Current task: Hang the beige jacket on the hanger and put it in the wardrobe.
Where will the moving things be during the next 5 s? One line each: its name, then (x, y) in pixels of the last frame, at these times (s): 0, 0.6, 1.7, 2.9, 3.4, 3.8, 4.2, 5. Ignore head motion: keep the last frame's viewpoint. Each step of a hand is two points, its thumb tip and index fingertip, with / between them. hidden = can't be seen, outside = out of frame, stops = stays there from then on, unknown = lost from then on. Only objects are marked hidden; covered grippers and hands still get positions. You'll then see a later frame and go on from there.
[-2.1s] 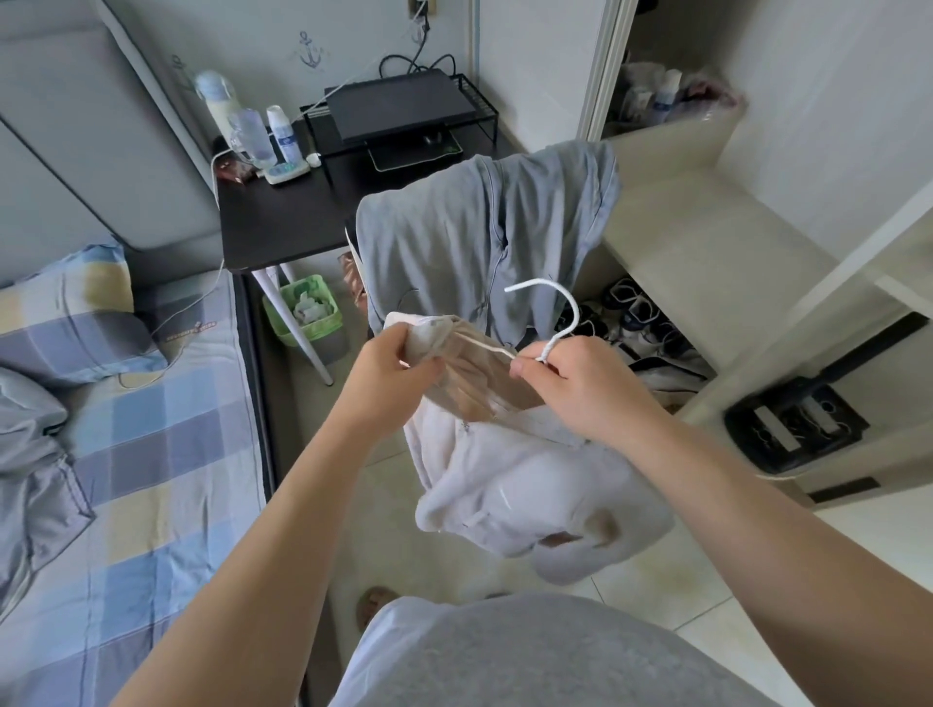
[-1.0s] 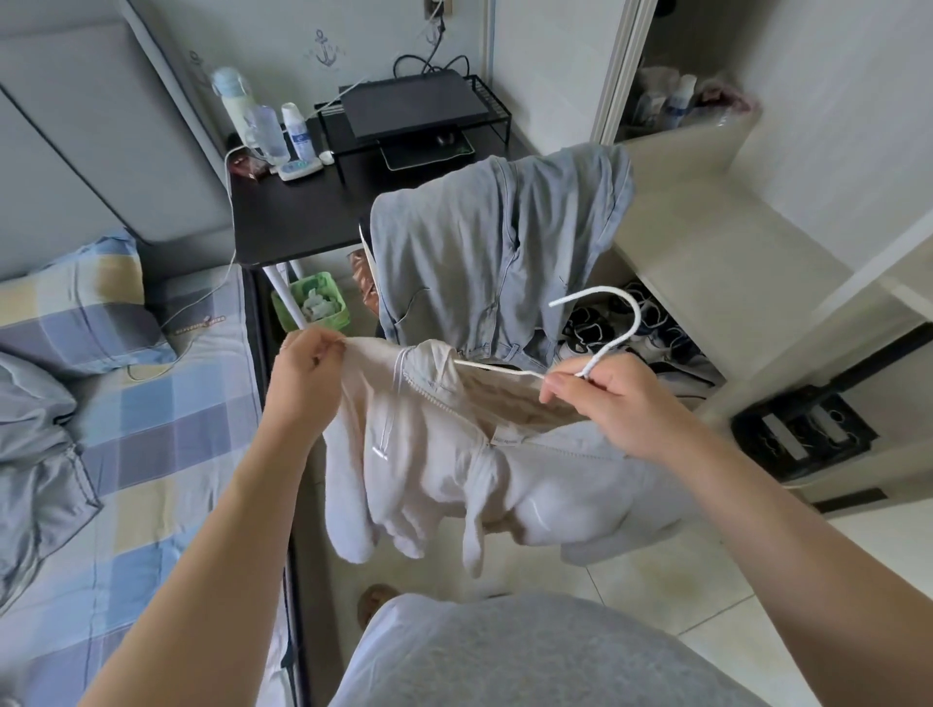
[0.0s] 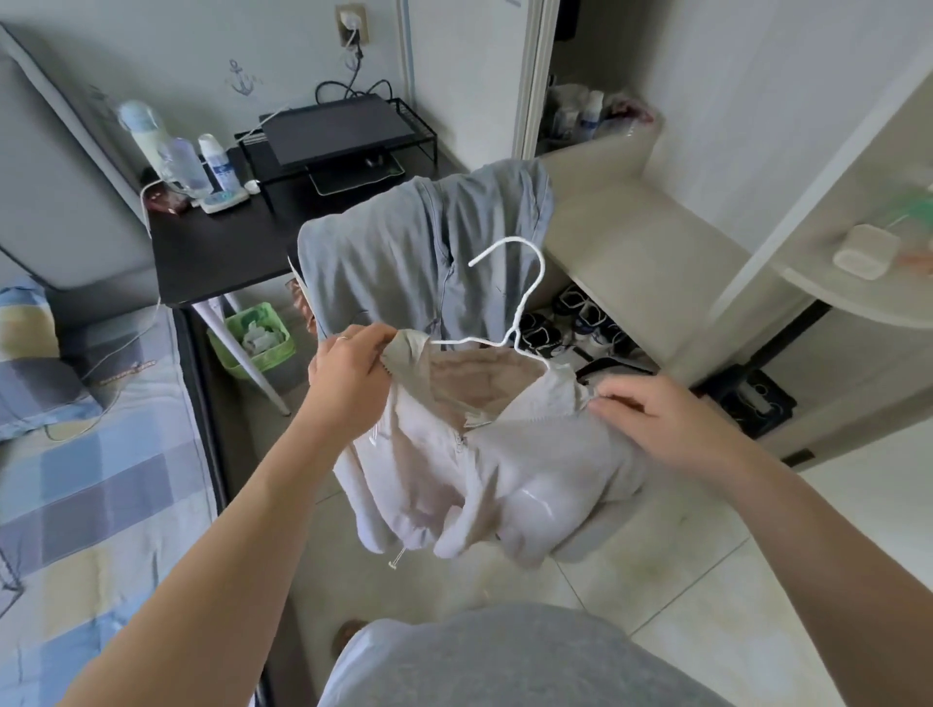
beige jacket: (488, 466) (600, 378) outside outside outside outside outside outside
white wire hanger: (513, 335) (682, 188) outside outside outside outside outside outside
left hand: (371, 361)/(404, 347) (590, 356)/(591, 351) outside outside outside outside outside outside
right hand: (591, 404)/(613, 427) (684, 285)/(678, 313) outside outside outside outside outside outside

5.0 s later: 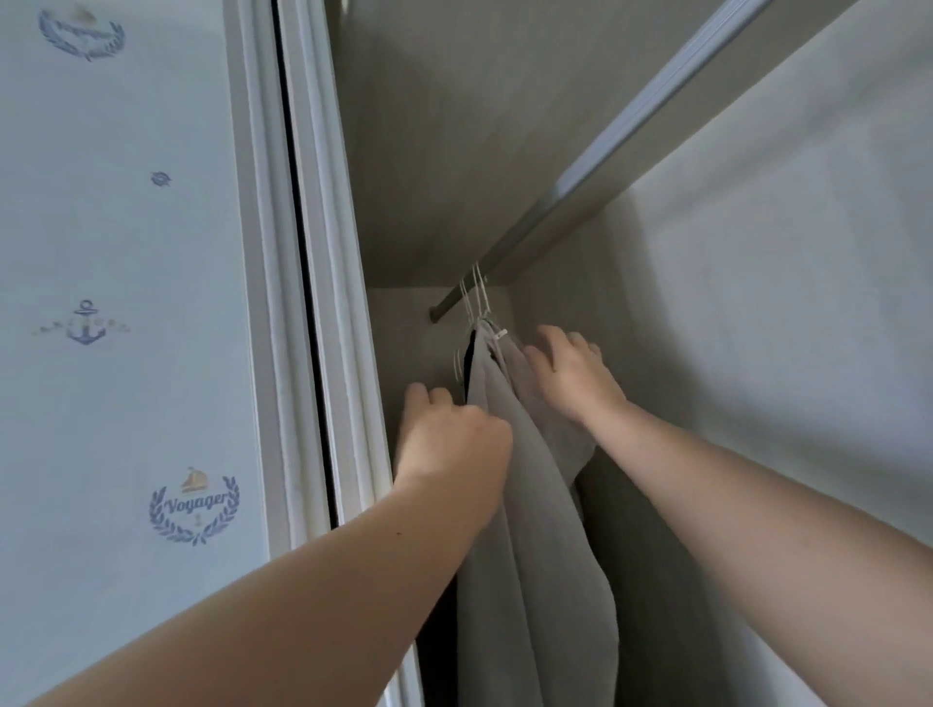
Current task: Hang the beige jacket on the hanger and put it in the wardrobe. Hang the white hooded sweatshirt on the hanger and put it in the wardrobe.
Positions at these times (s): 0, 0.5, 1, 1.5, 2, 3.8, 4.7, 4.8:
beige jacket: (532, 539) outside outside hidden hidden hidden hidden hidden
left hand: (467, 452)/(471, 455) (318, 640)/(319, 492) unknown
right hand: (529, 345)/(538, 332) (435, 464)/(454, 351) unknown

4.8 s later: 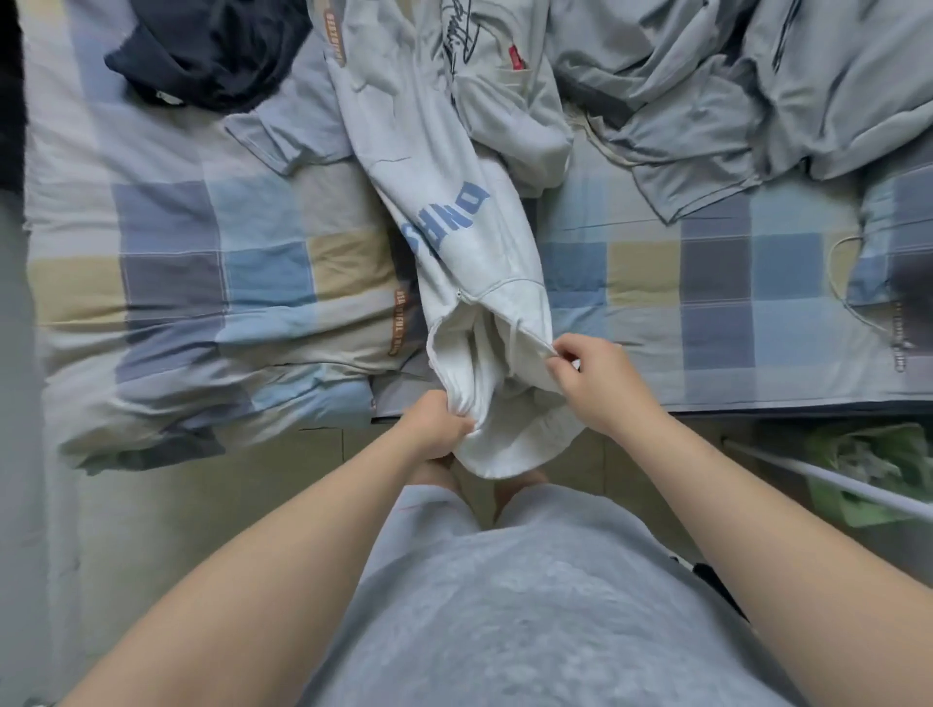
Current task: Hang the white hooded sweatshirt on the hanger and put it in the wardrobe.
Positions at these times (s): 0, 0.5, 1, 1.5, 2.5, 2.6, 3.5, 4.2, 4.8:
white hooded sweatshirt with blue letters: (459, 241) (458, 228) (445, 229) (443, 207) (428, 276) (418, 277) outside (102, 97) (162, 157)
left hand: (467, 423)/(470, 419) (460, 346)/(457, 343) (401, 155)/(355, 117) (400, 134)/(365, 109) (419, 332)/(414, 312) (418, 339)/(416, 320) unknown
right hand: (553, 358)/(563, 375) (531, 323)/(522, 312) (431, 155)/(425, 112) (405, 119)/(424, 78) (467, 276)/(442, 261) (470, 271)/(440, 246) unknown

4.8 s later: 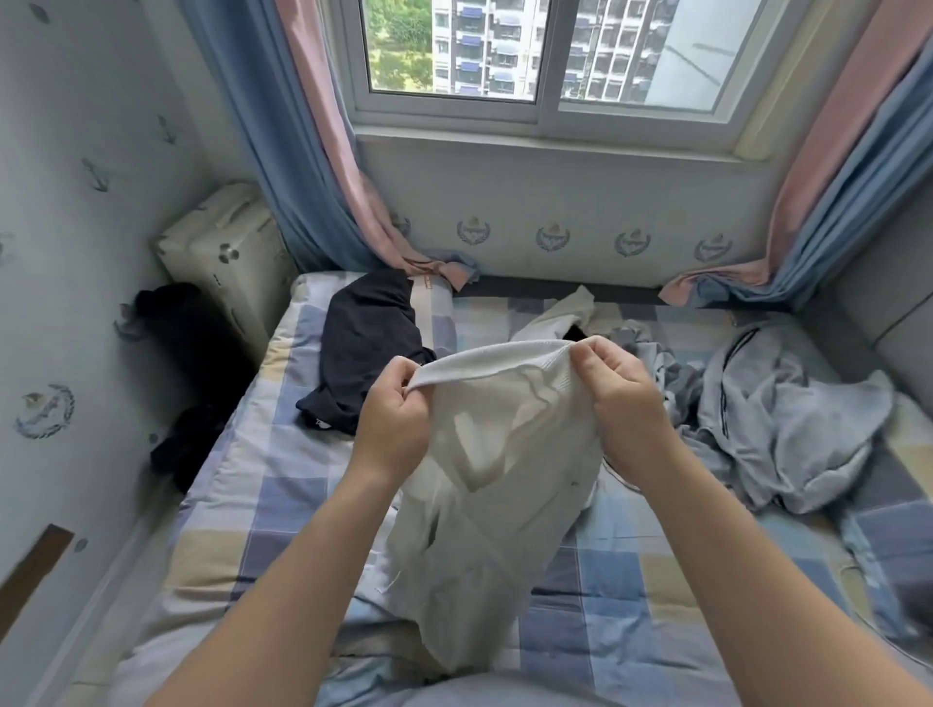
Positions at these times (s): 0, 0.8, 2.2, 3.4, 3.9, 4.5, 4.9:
white hooded sweatshirt with blue letters: (488, 496) (484, 521) (472, 504) (481, 513) (464, 509) (501, 571) (496, 519)
left hand: (420, 383)/(421, 398) (387, 361)/(399, 387) (467, 394)/(493, 399) (471, 413)/(460, 453) (453, 364)/(479, 381) (503, 576)/(470, 534) (411, 484)/(423, 494)
right hand: (570, 344)/(558, 371) (618, 507)/(604, 511) (469, 540)/(503, 478) (529, 369)/(514, 375) (492, 534)/(493, 538) (521, 413)/(507, 437) (598, 408)/(583, 407)

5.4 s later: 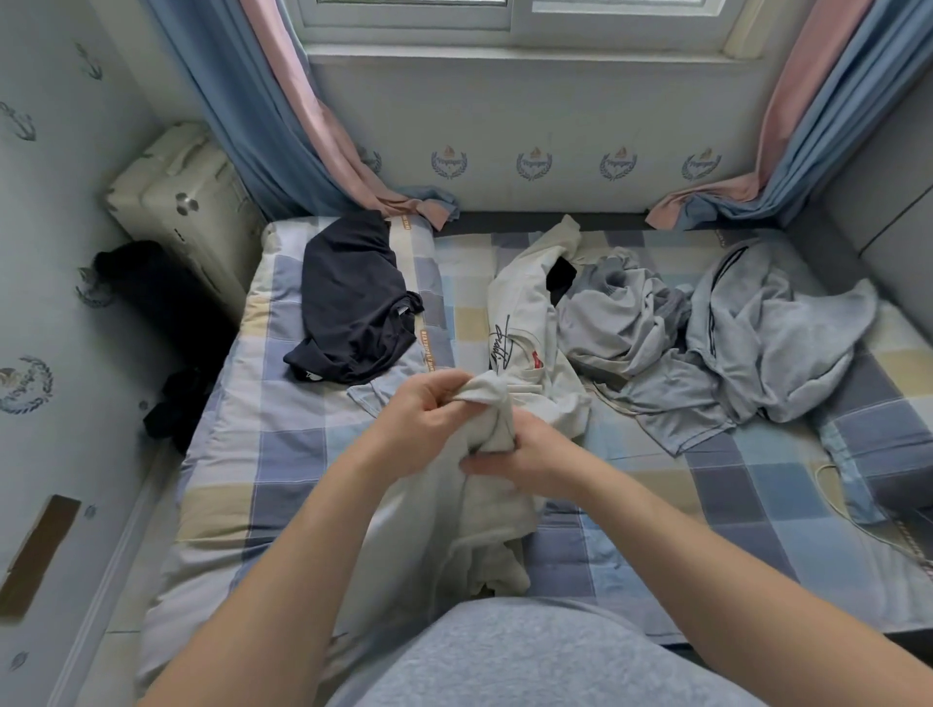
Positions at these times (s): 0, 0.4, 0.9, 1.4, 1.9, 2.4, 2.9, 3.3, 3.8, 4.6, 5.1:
white hooded sweatshirt with blue letters: (445, 510) (483, 454) (505, 427) (506, 480) (502, 529) (486, 506) (508, 537) (510, 520) (510, 561) outside outside
left hand: (484, 396)/(494, 401) (434, 435)/(402, 425) (465, 429)/(494, 472) (443, 469)/(458, 432) (483, 499)/(506, 468) (407, 493)/(416, 456) (439, 495)/(452, 499) (427, 495)/(456, 495) (445, 548)/(451, 536) outside/(618, 686) outside
right hand: (461, 460)/(457, 420) (521, 351)/(517, 354) (549, 365)/(533, 370) (602, 420)/(591, 424) (497, 461)/(526, 458) (574, 473)/(557, 464) (618, 499)/(582, 505) (593, 510)/(575, 503) (584, 596)/(577, 595) outside unknown

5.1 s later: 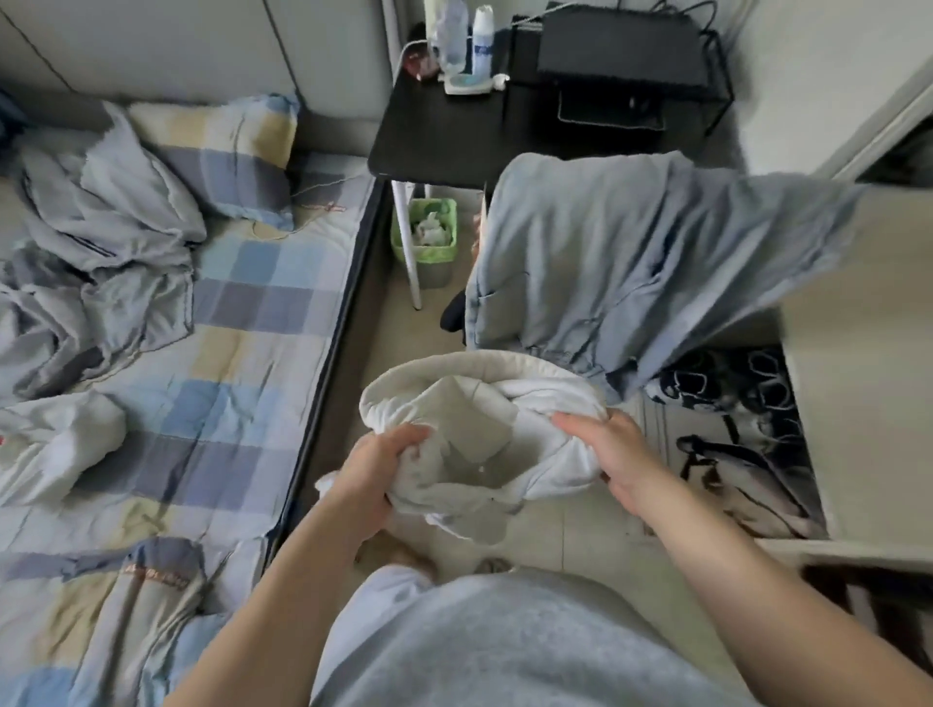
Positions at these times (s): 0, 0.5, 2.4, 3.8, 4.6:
white hooded sweatshirt with blue letters: (481, 437) (812, 338) hidden hidden outside
left hand: (427, 432)/(437, 435) (774, 286)/(770, 294) unknown
right hand: (546, 417)/(545, 408) (928, 312)/(912, 316) unknown

